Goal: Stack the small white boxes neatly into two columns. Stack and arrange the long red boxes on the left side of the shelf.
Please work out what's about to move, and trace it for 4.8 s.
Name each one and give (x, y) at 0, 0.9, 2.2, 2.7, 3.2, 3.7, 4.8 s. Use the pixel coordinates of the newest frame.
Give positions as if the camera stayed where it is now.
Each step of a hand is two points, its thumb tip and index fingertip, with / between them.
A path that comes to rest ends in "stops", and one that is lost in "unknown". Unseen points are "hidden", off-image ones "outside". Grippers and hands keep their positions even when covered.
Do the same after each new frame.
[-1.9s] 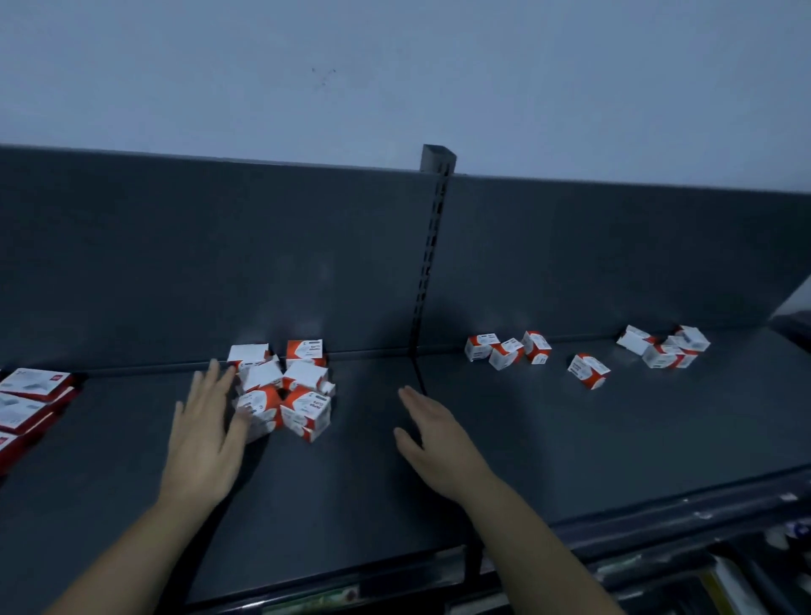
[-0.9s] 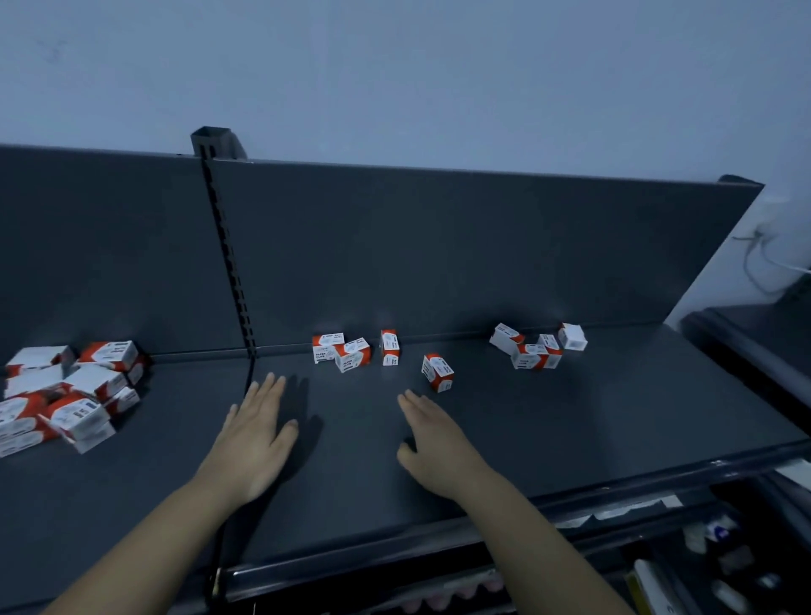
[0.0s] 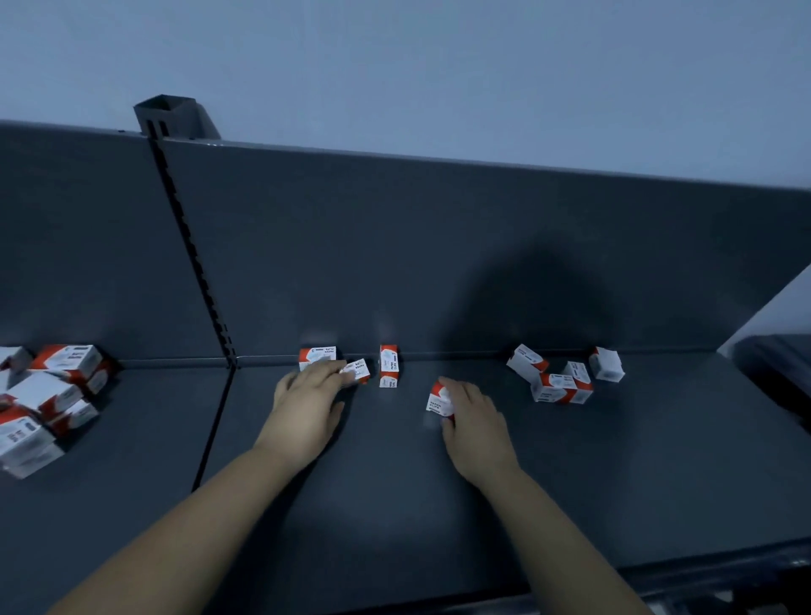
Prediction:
small white and orange paper clip box: (318, 356) (318, 356) (318, 356) (318, 356) (312, 362) (340, 365) (384, 421)
small white and orange paper clip box: (355, 372) (413, 519) (380, 460) (378, 456) (325, 439) (323, 437) (320, 451)
small white and orange paper clip box: (389, 365) (389, 365) (389, 364) (395, 393) (378, 418) (378, 418) (366, 445)
small white and orange paper clip box: (441, 399) (425, 459) (367, 438) (364, 437) (311, 421) (311, 419) (310, 432)
left hand: (337, 402)/(353, 376) (396, 438)/(391, 449) (374, 468)/(365, 429) (374, 463)/(364, 429) (324, 448)/(312, 415) (320, 447)/(308, 413) (324, 457)/(314, 420)
right hand: (448, 415)/(443, 374) (424, 461)/(418, 440) (378, 388)/(372, 358) (401, 393)/(390, 379) (322, 370)/(299, 342) (344, 362)/(341, 350) (374, 453)/(395, 396)

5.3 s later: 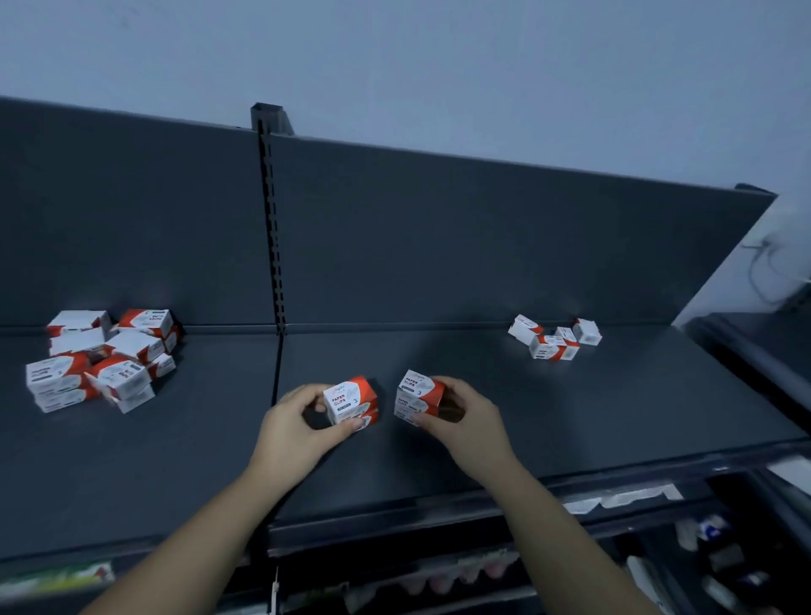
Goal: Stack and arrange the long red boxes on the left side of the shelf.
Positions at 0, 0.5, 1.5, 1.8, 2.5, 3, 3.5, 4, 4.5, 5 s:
small white and orange paper clip box: (421, 392) (344, 476) (10, 417) (34, 391) (60, 399) (80, 405) hidden hidden hidden hidden
small white and orange paper clip box: (359, 418) (265, 513) outside outside outside (19, 437) hidden hidden hidden hidden
small white and orange paper clip box: (412, 411) (333, 509) outside (24, 410) (65, 422) (95, 431) hidden hidden hidden hidden
small white and orange paper clip box: (350, 398) (247, 486) outside outside outside (3, 411) hidden hidden hidden hidden
left hand: (359, 428)/(347, 400) (278, 503)/(257, 462) (11, 462)/(8, 428) (37, 424)/(16, 412) (73, 378)/(114, 344) (316, 441)/(322, 380) (477, 455)/(484, 401) (533, 390)/(534, 351) (548, 360)/(552, 324) (548, 353)/(551, 345)
right hand: (413, 421)/(423, 385) (339, 508)/(352, 455) (37, 447)/(77, 411) (62, 421)/(95, 401) (203, 411)/(224, 360) (392, 456)/(401, 399) (553, 474)/(557, 422) (587, 421)/(589, 381) (595, 384)/(595, 352) (578, 348)/(569, 336)

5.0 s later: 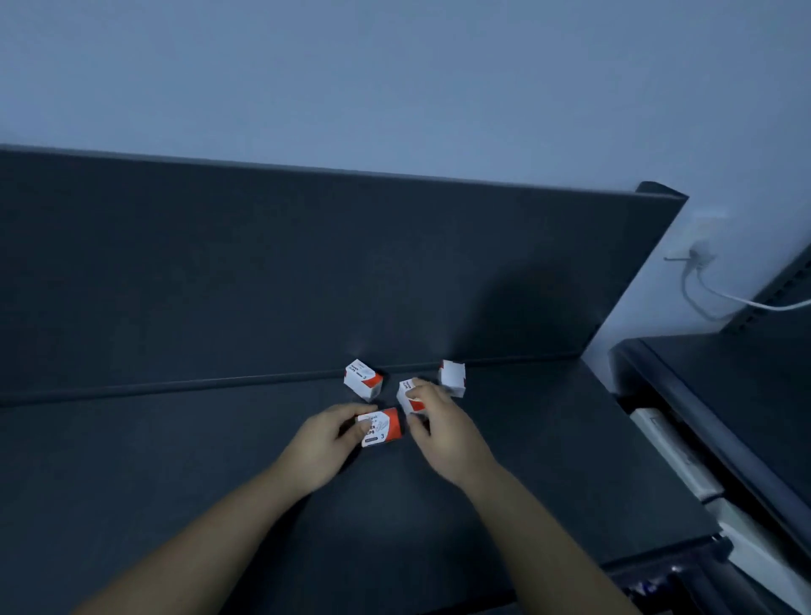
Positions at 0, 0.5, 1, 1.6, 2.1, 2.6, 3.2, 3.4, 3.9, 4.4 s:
small white and orange paper clip box: (362, 379) (362, 379) (362, 379) (362, 379) (362, 379) (360, 376) (417, 413) (420, 414) (421, 427) (391, 459)
small white and orange paper clip box: (379, 427) (383, 444) (385, 450) (375, 439) (374, 437) (374, 437) (375, 434) (375, 436) (374, 446) (341, 483)
small white and orange paper clip box: (411, 397) (421, 409) (389, 429) (372, 417) (372, 415) (370, 414) (370, 412) (371, 413) (370, 423) (338, 456)
small white and orange paper clip box: (452, 378) (452, 378) (452, 378) (427, 409) (423, 423) (419, 428) (417, 431) (418, 432) (410, 446) (373, 486)
left hand: (367, 422)/(378, 408) (369, 435)/(384, 434) (392, 454)/(381, 405) (369, 437)/(365, 400) (369, 435)/(361, 397) (369, 434)/(361, 397) (369, 435)/(358, 397) (371, 437)/(359, 396) (373, 450)/(361, 410) (344, 495)/(332, 454)
right hand: (413, 412)/(407, 393) (439, 411)/(444, 394) (421, 433)/(404, 433) (417, 416)/(418, 391) (425, 395)/(420, 401) (356, 379)/(366, 378) (416, 441)/(424, 413) (421, 444)/(427, 423) (416, 461)/(421, 434) (379, 497)/(390, 472)

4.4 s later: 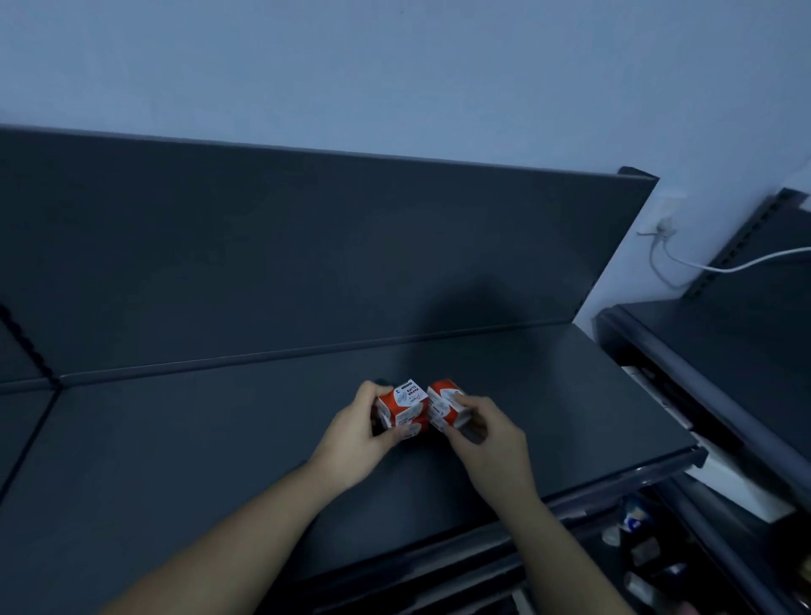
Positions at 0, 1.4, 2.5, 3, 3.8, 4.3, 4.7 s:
small white and orange paper clip box: (446, 398) outside outside outside outside outside outside
small white and orange paper clip box: (405, 422) outside outside outside outside stops
small white and orange paper clip box: (400, 401) outside outside outside outside stops
small white and orange paper clip box: (440, 416) outside outside outside outside outside outside
left hand: (412, 429)/(395, 399) outside outside outside outside unknown
right hand: (441, 429)/(449, 407) outside outside outside outside unknown

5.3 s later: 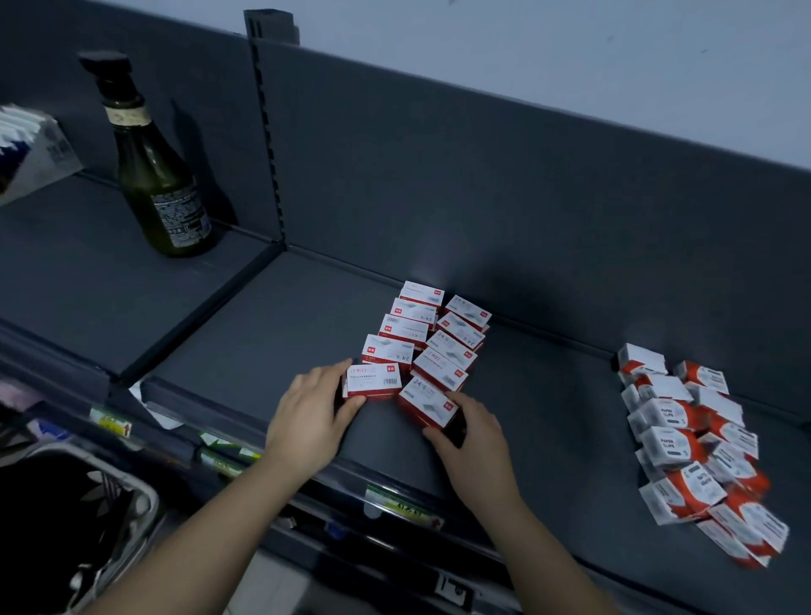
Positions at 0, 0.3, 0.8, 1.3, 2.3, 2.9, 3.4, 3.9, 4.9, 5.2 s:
long red and white staple box: (373, 378) (373, 383) (393, 373) (399, 386) (399, 402) (385, 446) stops
long red and white staple box: (428, 401) (433, 400) (465, 397) (477, 424) (466, 430) (444, 469) stops
long red and white staple box: (374, 396) (374, 396) (374, 396) (374, 396) (374, 396) (374, 396) (374, 396) (373, 388) (421, 354) (412, 378)
long red and white staple box: (426, 420) (426, 420) (426, 420) (426, 420) (426, 420) (426, 420) (426, 420) (428, 405) (490, 386) (468, 410)
left hand: (361, 393)/(351, 358) (357, 403)/(354, 371) (367, 385)/(380, 348) (370, 399)/(389, 361) (394, 412)/(407, 387) (389, 460)/(399, 446) (393, 458)/(406, 430) (359, 409)/(359, 378) (399, 359)/(411, 331) (402, 383)/(414, 362)
right hand: (427, 427)/(439, 389) (433, 424)/(445, 391) (462, 412)/(481, 383) (466, 428)/(492, 388) (454, 431)/(467, 407) (430, 474)/(428, 445) (427, 475)/(433, 435) (426, 419)/(452, 401) (504, 403)/(521, 383) (467, 418)/(460, 393)

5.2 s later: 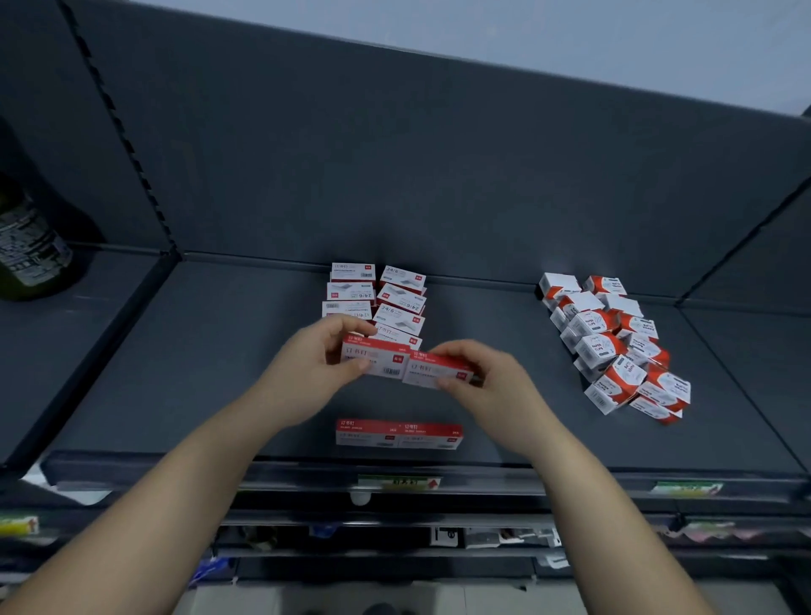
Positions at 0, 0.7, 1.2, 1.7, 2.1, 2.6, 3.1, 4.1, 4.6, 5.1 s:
long red and white staple box: (375, 356) (373, 407) (372, 411) stops
long red and white staple box: (438, 370) (430, 413) stops
long red and white staple box: (337, 336) (337, 336) (337, 336) (337, 336) (337, 336) (338, 338) (362, 323) (383, 313) (387, 315) (391, 319)
long red and white staple box: (394, 341) (394, 341) (394, 341) (394, 341) (394, 341) (395, 343) (431, 328) (477, 331) (469, 342) (464, 334)
left hand: (368, 364)/(375, 339) (371, 395)/(388, 394) (388, 447)/(399, 397) (387, 442)/(401, 403) (355, 369)/(349, 342) (333, 352)/(326, 311) (356, 340)/(355, 316) (376, 320)/(373, 311) (400, 316)/(382, 296) (403, 324)/(387, 301)
right hand: (439, 378)/(427, 357) (429, 401)/(413, 404) (412, 442)/(408, 399) (409, 441)/(406, 407) (416, 384)/(413, 358) (396, 356)/(405, 330) (433, 352)/(439, 322) (479, 362)/(487, 324) (468, 371)/(479, 331) (464, 362)/(470, 315)

